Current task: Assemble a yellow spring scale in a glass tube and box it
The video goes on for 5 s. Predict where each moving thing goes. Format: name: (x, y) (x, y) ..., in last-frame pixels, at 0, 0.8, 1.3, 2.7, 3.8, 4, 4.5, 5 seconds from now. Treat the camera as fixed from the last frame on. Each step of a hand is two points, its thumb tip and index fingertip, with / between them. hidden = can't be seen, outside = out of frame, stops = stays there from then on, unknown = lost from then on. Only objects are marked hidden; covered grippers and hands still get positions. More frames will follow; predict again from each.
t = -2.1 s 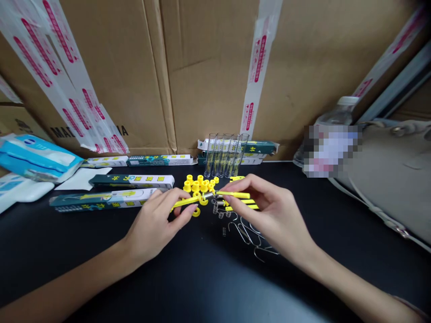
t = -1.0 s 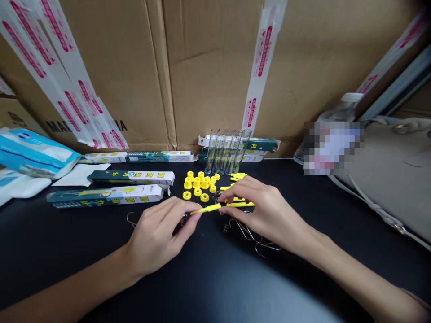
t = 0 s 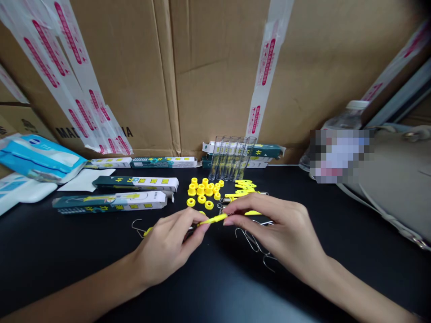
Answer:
yellow spring rod with hook: (176, 226) (179, 229) (179, 231) (203, 237) (224, 232) (225, 230) (234, 211) (238, 210)
flat yellow threaded connector: (215, 219) (220, 225) (219, 225) (237, 196) (247, 184) (249, 183) (270, 164) (274, 162)
clear graduated tube: (215, 158) (215, 158) (215, 158) (215, 158) (213, 160) (207, 154) (190, 169) (201, 203)
left hand: (204, 223)/(207, 226) (210, 229)/(212, 231) (203, 228)/(205, 226) (209, 235)/(211, 218) (219, 161)/(215, 154) (214, 156)/(211, 151) (206, 172)/(200, 172) (185, 204)/(211, 192)
right hand: (227, 218)/(226, 217) (216, 234)/(218, 228) (211, 234)/(208, 224) (234, 196)/(226, 199) (244, 185)/(238, 183) (244, 182)/(238, 182) (268, 163)/(260, 165) (271, 159)/(263, 163)

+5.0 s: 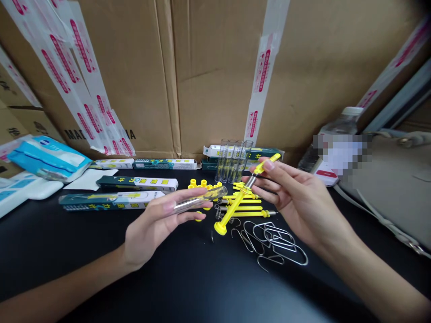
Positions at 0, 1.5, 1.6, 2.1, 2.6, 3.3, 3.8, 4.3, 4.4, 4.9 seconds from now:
yellow spring rod with hook: (232, 209) (234, 213) (236, 213) (235, 207) (236, 205) (237, 203) (234, 198) (244, 192) (254, 191) (269, 170)
flat yellow threaded connector: (265, 164) (259, 170) (258, 171) (260, 170) (261, 170) (266, 165) (270, 162) (282, 156) (288, 154) (305, 140)
clear graduated tube: (197, 201) (197, 216) (198, 218) (197, 223) (195, 223) (197, 223) (194, 220) (196, 222) (197, 224) (207, 226)
left hand: (181, 201)/(206, 191) (201, 210)/(209, 198) (202, 210)/(211, 200) (204, 210)/(216, 206) (203, 209)/(218, 208) (204, 209)/(217, 213) (202, 206)/(213, 210) (205, 205)/(213, 212) (209, 209)/(215, 215) (213, 222)/(221, 230)
right hand: (262, 161)/(256, 165) (256, 167)/(253, 167) (256, 166)/(254, 168) (258, 165)/(255, 166) (259, 168)/(257, 164) (263, 163)/(259, 163) (267, 159)/(262, 161) (278, 151)/(277, 152) (283, 149)/(284, 149) (301, 136)/(304, 137)

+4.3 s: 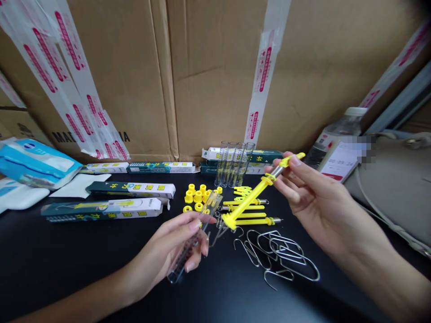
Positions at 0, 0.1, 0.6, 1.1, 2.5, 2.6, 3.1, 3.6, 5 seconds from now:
yellow spring rod with hook: (248, 200) (259, 199) (275, 175) (279, 173) (247, 322) (249, 319) (247, 296) (238, 286) (243, 267)
flat yellow threaded connector: (290, 160) (297, 158) (315, 142) (325, 136) (217, 232) (216, 232) (217, 220) (217, 211) (195, 201)
clear graduated tube: (195, 237) (196, 239) (207, 242) (211, 243) (204, 171) (205, 172) (200, 175) (198, 173) (184, 183)
left hand: (206, 216)/(214, 222) (209, 221)/(216, 226) (215, 238)/(223, 244) (214, 237)/(221, 247) (197, 162)/(209, 154) (201, 164)/(213, 155) (198, 171)/(209, 165) (200, 169)/(207, 164) (217, 211)/(201, 183)
right hand: (286, 155)/(283, 156) (290, 153)/(291, 153) (310, 137)/(314, 139) (317, 134)/(324, 133) (207, 240)/(210, 242) (204, 243)/(215, 246) (214, 220)/(218, 215) (218, 214)/(230, 214) (213, 215)/(221, 229)

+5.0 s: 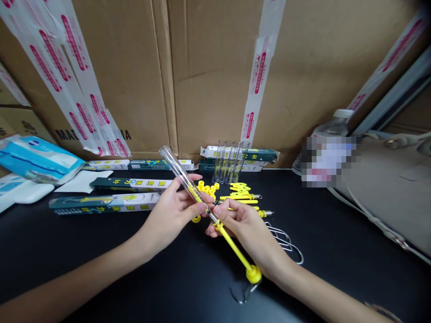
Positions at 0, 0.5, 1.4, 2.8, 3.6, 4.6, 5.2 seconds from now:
yellow spring rod with hook: (235, 249) (212, 221) (206, 213) (199, 210) (196, 206) (200, 216) (191, 230)
flat yellow threaded connector: (194, 194) (183, 182) (184, 168) (181, 164) (176, 162) (188, 172) (170, 187)
clear graduated tube: (184, 178) (175, 173) (186, 173) (193, 194) (189, 191) (195, 200) (177, 199)
left hand: (213, 202)/(200, 178) (203, 188)/(190, 170) (210, 204)/(203, 177) (207, 222)/(204, 195) (210, 215)/(202, 202) (210, 215)/(210, 216) (188, 218)/(195, 206)
right hand: (210, 206)/(217, 219) (205, 227)/(202, 198) (205, 220)/(214, 237) (199, 230)/(215, 215) (197, 240)/(213, 221) (200, 228)/(195, 241) (195, 251)/(212, 237)

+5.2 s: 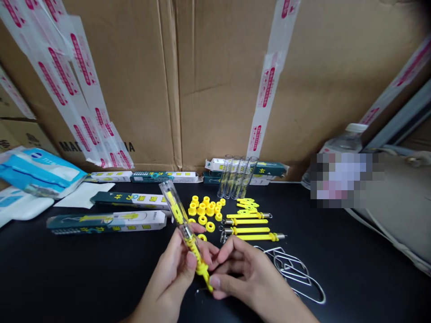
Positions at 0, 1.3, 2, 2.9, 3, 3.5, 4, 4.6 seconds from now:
yellow spring rod with hook: (199, 262) (188, 238) (203, 265) (200, 243) (208, 249) (206, 241) (205, 240) (200, 238)
flat yellow threaded connector: (175, 209) (161, 195) (175, 212) (185, 193) (197, 189) (192, 184) (193, 186) (183, 183)
clear graduated tube: (182, 223) (173, 213) (176, 214) (194, 222) (203, 226) (201, 219) (201, 220) (193, 216)
left hand: (195, 248)/(202, 231) (202, 239)/(199, 216) (199, 235)/(198, 214) (210, 246)/(216, 225) (216, 254)/(223, 233) (217, 249)/(221, 229) (215, 245)/(217, 224) (211, 242)/(208, 219)
right hand: (204, 292)/(221, 269) (200, 263)/(209, 243) (197, 286)/(203, 250) (215, 285)/(217, 294) (218, 284)/(225, 299) (212, 277)/(225, 254) (214, 275)/(212, 254) (204, 274)/(212, 277)

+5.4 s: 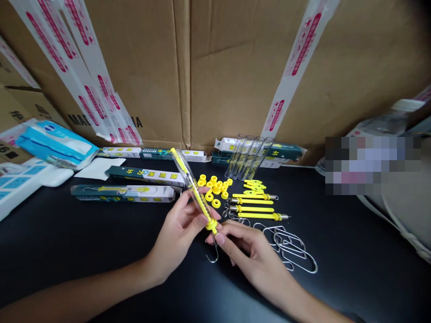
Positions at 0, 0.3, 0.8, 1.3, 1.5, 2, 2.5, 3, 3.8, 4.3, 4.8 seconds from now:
yellow spring rod with hook: (202, 205) (207, 208) (208, 214) (209, 225) (214, 232) (218, 232) (196, 222) (181, 215) stops
flat yellow threaded connector: (180, 162) (185, 156) (192, 164) (210, 173) (231, 188) (256, 197) (244, 215) (224, 203) (230, 217) (226, 215) (231, 215)
clear graduated tube: (193, 188) (198, 185) (202, 193) (209, 206) (221, 213) (234, 218) (217, 220) (202, 210) (207, 219) stops
left hand: (213, 210)/(208, 192) (216, 213)/(216, 196) (220, 220)/(221, 201) (222, 229)/(226, 215) (220, 239)/(232, 238) (218, 239)/(230, 227) (203, 221)/(208, 223) (186, 212)/(193, 214) (189, 221)/(199, 217) (184, 216)/(193, 216) (187, 217)/(196, 216)
right hand: (212, 233)/(204, 247) (213, 230)/(211, 246) (214, 236)/(224, 241) (220, 236)/(226, 222) (225, 238)/(228, 205) (241, 218)/(240, 227) (221, 223)/(218, 215) (252, 217)/(241, 211) (241, 227)/(243, 205) (242, 192)/(239, 186) (220, 186)/(218, 186)

